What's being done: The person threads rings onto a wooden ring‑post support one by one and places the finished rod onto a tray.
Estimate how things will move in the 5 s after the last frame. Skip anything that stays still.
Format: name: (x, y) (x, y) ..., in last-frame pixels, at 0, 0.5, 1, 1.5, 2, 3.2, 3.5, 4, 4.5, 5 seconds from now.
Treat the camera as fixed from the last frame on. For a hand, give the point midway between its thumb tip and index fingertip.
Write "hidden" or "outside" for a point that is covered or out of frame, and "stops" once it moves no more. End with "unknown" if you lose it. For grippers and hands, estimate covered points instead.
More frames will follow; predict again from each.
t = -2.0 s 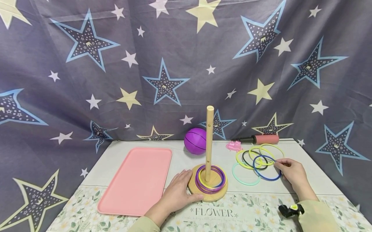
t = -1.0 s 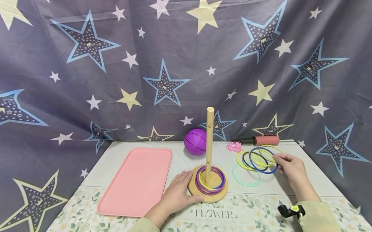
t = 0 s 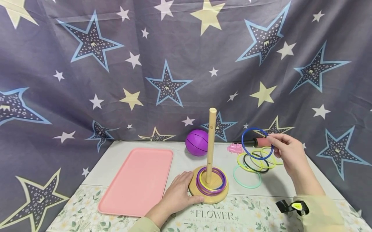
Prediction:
blue plastic ring: (257, 144) (253, 137) (244, 130) (235, 124) (223, 122) (214, 136) (213, 141) (213, 150) (213, 159) (212, 168)
right hand: (262, 136) (257, 130) (250, 121) (241, 114) (229, 112) (219, 127) (218, 132) (218, 141) (217, 149) (215, 156)

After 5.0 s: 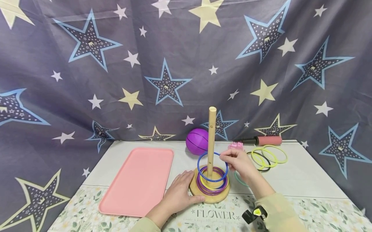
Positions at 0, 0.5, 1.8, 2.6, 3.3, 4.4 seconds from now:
blue plastic ring: (213, 167) (213, 172) (213, 176) stops
right hand: (215, 155) (215, 161) (214, 165) (222, 160) (237, 154) (262, 160)

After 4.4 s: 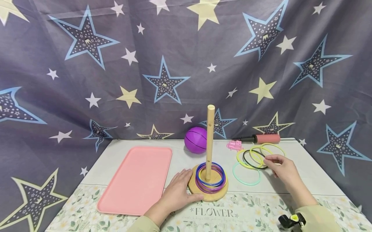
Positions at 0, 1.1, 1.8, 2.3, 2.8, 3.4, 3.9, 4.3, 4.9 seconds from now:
yellow-green plastic ring: (273, 152) (273, 152) (273, 152) (273, 152) (273, 153) (273, 157) (276, 162) (276, 163) (273, 161)
right hand: (260, 158) (282, 155) (284, 156) (283, 156) (283, 156) (283, 159) (283, 161) (283, 160) (280, 156)

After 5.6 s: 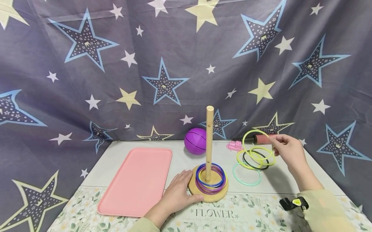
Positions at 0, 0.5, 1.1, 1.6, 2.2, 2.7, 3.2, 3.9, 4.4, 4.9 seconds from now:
yellow-green plastic ring: (258, 145) (248, 132) (236, 120) (224, 118) (214, 121) (213, 130) (211, 142) (211, 154) (211, 161) (211, 167)
right hand: (265, 138) (255, 125) (244, 112) (232, 110) (223, 114) (221, 123) (218, 134) (217, 145) (217, 152) (214, 158)

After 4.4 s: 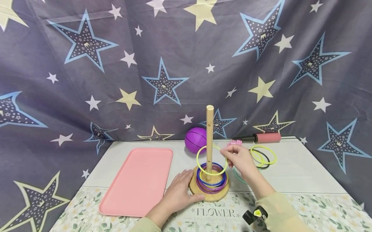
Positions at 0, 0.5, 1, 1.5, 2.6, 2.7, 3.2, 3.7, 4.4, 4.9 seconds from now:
yellow-green plastic ring: (212, 160) (212, 167) (212, 172) (212, 174) stops
right hand: (217, 152) (215, 157) (215, 161) (216, 163) (215, 164) (216, 164) (229, 157) (246, 149) (265, 150) (274, 153)

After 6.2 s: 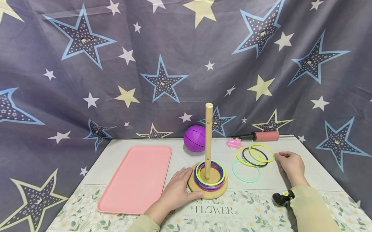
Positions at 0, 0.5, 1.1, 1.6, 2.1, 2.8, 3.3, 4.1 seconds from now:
yellow-green plastic ring: (262, 153) (262, 153) (262, 155) (265, 160) (266, 159) (266, 156) (264, 150) (257, 138)
right hand: (273, 155) (272, 155) (271, 157) (271, 158) (272, 157) (272, 155) (270, 148) (263, 134)

